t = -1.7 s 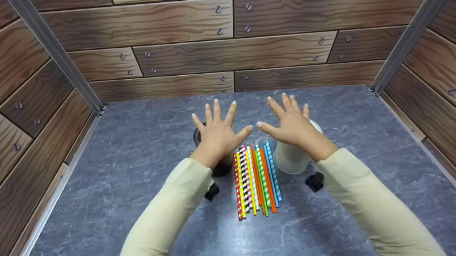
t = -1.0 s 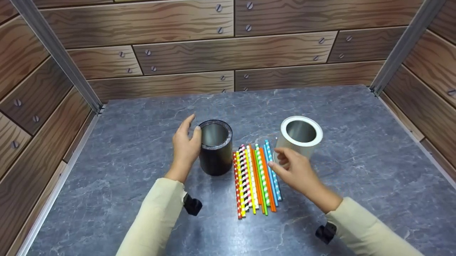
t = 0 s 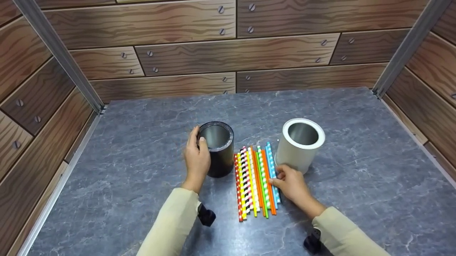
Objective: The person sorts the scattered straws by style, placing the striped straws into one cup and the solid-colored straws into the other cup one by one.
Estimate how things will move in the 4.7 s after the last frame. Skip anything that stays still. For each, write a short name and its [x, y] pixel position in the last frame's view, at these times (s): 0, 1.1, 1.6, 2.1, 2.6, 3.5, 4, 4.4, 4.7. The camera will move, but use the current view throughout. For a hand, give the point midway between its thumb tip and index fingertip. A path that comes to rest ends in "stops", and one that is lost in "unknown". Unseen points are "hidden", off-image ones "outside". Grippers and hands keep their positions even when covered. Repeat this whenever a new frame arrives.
blue straw with white dots: [274, 173] [274, 173] [274, 171] [272, 168] [269, 146] [252, 99] [237, 100] [234, 108] [232, 114]
right hand: [277, 177] [282, 182] [281, 179] [277, 174] [275, 156] [256, 115] [241, 115] [237, 121] [237, 124]

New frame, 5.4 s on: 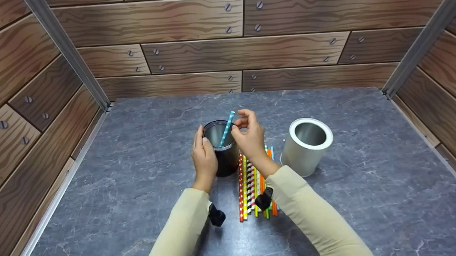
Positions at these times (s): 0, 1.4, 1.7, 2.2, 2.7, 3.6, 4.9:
green and white striped straw: [267, 178] [267, 178] [267, 178] [267, 178] [262, 177] [263, 176] [264, 166]
right hand: [243, 124] [270, 149] [272, 161] [271, 170] [264, 172] [270, 172] [270, 160]

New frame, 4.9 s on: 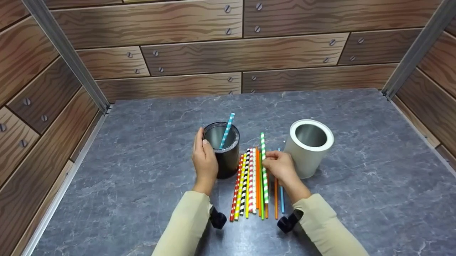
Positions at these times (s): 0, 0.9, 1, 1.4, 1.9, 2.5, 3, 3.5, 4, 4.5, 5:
green and white striped straw: [264, 168] [260, 148] [260, 145] [258, 133] [259, 120] [261, 114] [256, 119] [246, 128] [241, 132] [235, 139] [236, 136]
right hand: [270, 161] [267, 145] [267, 143] [266, 134] [266, 122] [265, 118] [261, 124] [251, 134] [247, 137] [248, 137] [259, 144]

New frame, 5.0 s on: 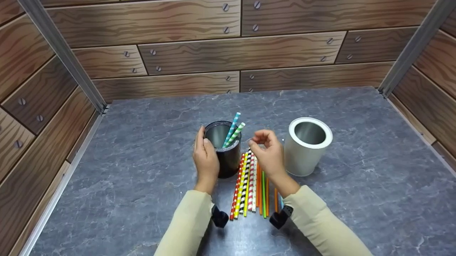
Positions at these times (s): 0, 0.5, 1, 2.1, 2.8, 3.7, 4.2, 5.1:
white straw with faint pattern: [254, 181] [254, 181] [254, 181] [254, 177] [257, 173] [260, 159] [262, 149] [271, 124]
right hand: [258, 142] [260, 159] [259, 165] [259, 164] [262, 160] [266, 146] [270, 137] [283, 118]

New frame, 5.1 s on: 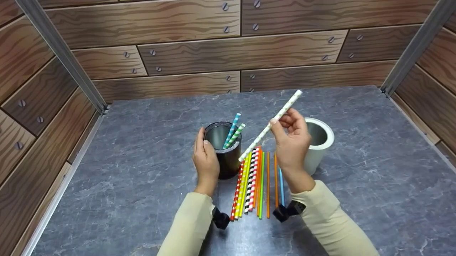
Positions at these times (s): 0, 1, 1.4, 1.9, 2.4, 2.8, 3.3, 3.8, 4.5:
white straw with faint pattern: [271, 125] [258, 129] [246, 135] [241, 141] [228, 143] stops
right hand: [283, 119] [269, 130] [258, 137] [249, 142] [250, 144] [256, 145] [264, 149] [265, 156] [262, 166]

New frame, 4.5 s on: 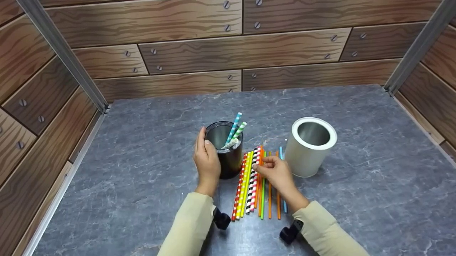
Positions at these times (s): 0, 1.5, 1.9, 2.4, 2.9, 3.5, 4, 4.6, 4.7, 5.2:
pink-red and white striped straw: [256, 179] [255, 177] [255, 176] [256, 174] [254, 169] [253, 160] [253, 149] [253, 137] [254, 135] [260, 128]
right hand: [264, 166] [260, 167] [260, 166] [262, 164] [263, 159] [262, 150] [265, 139] [267, 130] [268, 129] [276, 125]

